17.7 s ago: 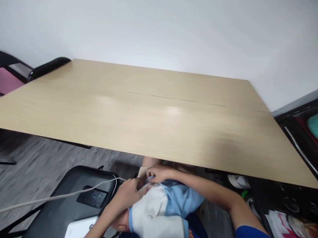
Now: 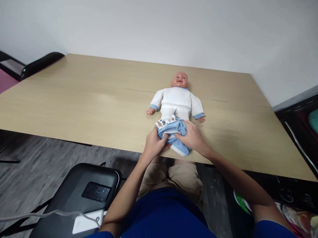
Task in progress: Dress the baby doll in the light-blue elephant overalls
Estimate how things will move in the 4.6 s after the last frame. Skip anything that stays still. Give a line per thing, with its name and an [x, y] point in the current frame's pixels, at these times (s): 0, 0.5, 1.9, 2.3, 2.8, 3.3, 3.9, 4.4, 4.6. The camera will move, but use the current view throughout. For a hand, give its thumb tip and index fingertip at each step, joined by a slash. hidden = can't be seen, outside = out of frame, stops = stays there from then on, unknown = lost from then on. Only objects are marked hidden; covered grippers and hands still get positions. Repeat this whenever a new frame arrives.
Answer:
light-blue elephant overalls: [173, 133] [175, 126] [172, 131] [175, 128] [180, 127] [181, 127] [182, 128] stops
left hand: [166, 133]/[164, 128] [166, 125]/[164, 120] [161, 129]/[162, 122] [163, 128]/[165, 122] [177, 118]/[178, 105] [184, 117]/[184, 116] [183, 126]/[183, 127] stops
right hand: [175, 133]/[175, 126] [177, 124]/[176, 120] [173, 133]/[176, 129] [180, 126]/[179, 120] [187, 125]/[188, 120] [187, 120]/[184, 122] [187, 135]/[189, 135] [191, 122]/[184, 125] [192, 130]/[188, 133]

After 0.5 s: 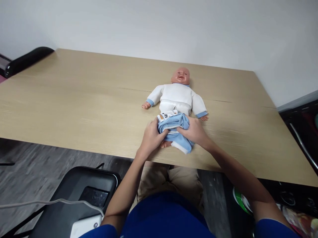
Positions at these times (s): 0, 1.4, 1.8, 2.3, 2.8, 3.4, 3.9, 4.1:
light-blue elephant overalls: [175, 130] [172, 136] [176, 133] [181, 132] [182, 132] [183, 134] stops
left hand: [166, 129]/[164, 124] [160, 133]/[161, 126] [163, 133]/[165, 125] [177, 122]/[178, 108] [186, 121]/[186, 120] [184, 133]/[185, 132] stops
right hand: [177, 127]/[177, 124] [173, 138]/[177, 134] [181, 131]/[180, 124] [188, 130]/[190, 123] [189, 125]/[185, 125] [189, 141]/[191, 140] [193, 127]/[185, 128] [195, 136]/[190, 137]

